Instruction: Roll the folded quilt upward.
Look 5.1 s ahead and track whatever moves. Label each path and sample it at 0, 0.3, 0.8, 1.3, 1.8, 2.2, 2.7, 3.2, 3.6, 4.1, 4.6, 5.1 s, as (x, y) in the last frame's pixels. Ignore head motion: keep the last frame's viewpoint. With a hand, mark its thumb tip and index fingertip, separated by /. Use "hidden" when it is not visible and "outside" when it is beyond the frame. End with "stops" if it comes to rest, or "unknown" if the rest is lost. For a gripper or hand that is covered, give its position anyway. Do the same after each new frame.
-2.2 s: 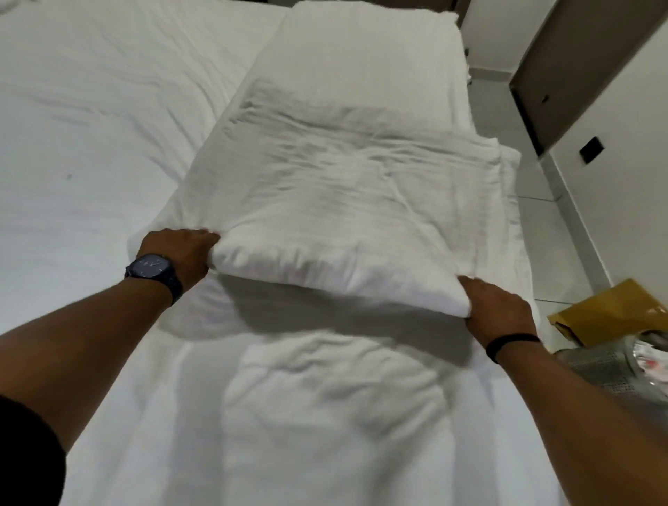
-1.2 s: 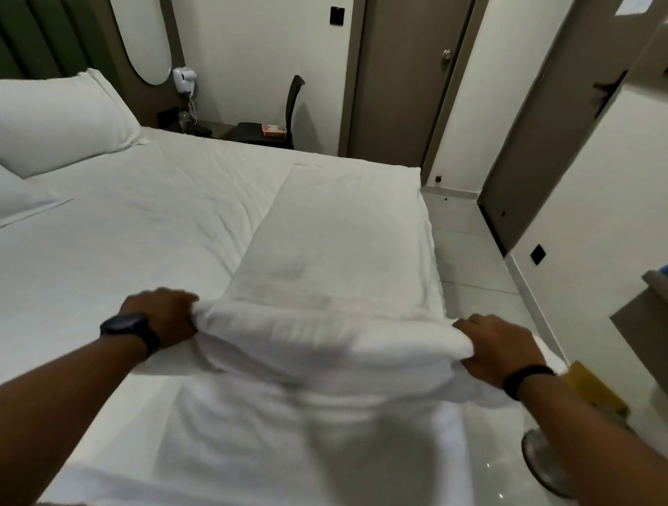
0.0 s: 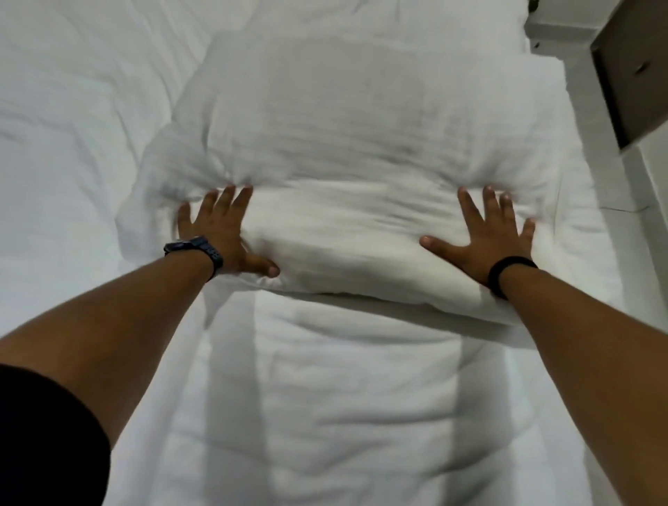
white folded quilt: (360, 177) (365, 181) (339, 194) (286, 297) hidden hidden hidden (353, 145) (348, 148) (304, 174) (307, 402) outside
left hand: (279, 273)/(248, 184) (241, 301)/(233, 206) (202, 262)/(208, 240) (134, 354)/(147, 327) outside outside outside (262, 238)/(230, 173) (181, 224)/(176, 149) (174, 250)/(177, 238) outside outside
right hand: (425, 241)/(463, 190) (426, 308)/(451, 231) (480, 310)/(467, 256) (470, 422)/(451, 358) outside unknown

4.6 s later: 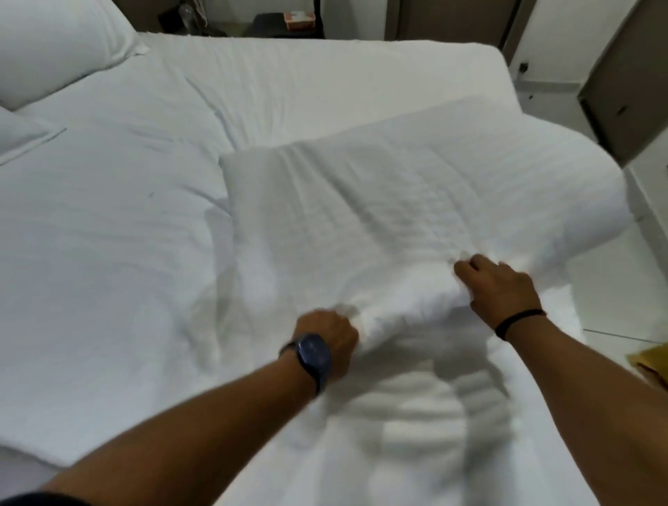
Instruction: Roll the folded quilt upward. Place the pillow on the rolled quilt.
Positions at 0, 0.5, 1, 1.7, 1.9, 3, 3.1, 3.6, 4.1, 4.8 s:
white folded quilt: (407, 219) (436, 284) (445, 269) (393, 244) (267, 202) (51, 175) (38, 172) outside stops
white pillow: (19, 134) (19, 134) (19, 134) (19, 134) (19, 134) (19, 134) (19, 134) outside outside (166, 160)
left hand: (333, 347)/(331, 343) (488, 332)/(437, 336) (373, 183)/(354, 213) (341, 166)/(328, 183) (223, 130)/(223, 149) (69, 180)/(65, 159) (55, 172)/(65, 158) outside outside (36, 64)/(59, 82)
right hand: (489, 285)/(468, 272) (580, 312)/(609, 336) (548, 277)/(566, 320) (519, 231)/(538, 264) (408, 170)/(433, 197) (101, 171)/(133, 148) (87, 159)/(131, 145) outside outside (169, 65)/(216, 98)

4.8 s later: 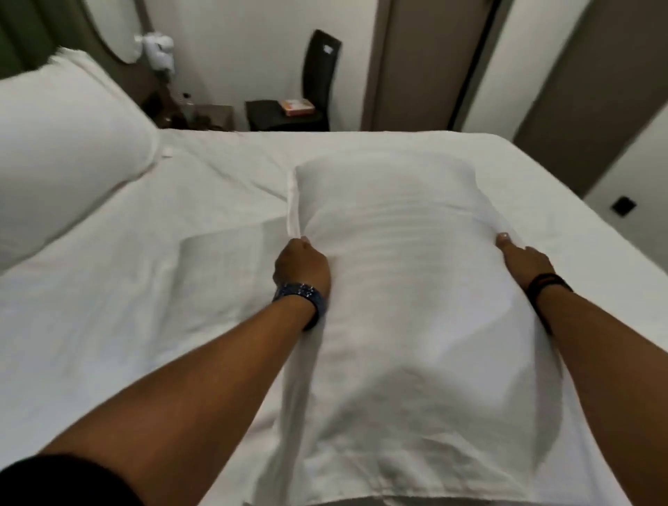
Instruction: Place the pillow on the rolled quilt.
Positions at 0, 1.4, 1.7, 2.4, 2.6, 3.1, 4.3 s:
white folded quilt: (224, 287) (257, 386) (120, 417) outside outside outside hidden
white pillow: (407, 308) (342, 308) (342, 308) (342, 308) (342, 308) (342, 308) (504, 371)
left hand: (299, 238)/(302, 248) (184, 348)/(197, 363) (74, 318)/(80, 329) outside outside (169, 326)/(170, 300) (451, 316)/(412, 322)
right hand: (499, 229)/(515, 248) (333, 345)/(339, 342) (236, 310)/(252, 328) outside outside (235, 298)/(274, 278) (590, 335)/(585, 364)

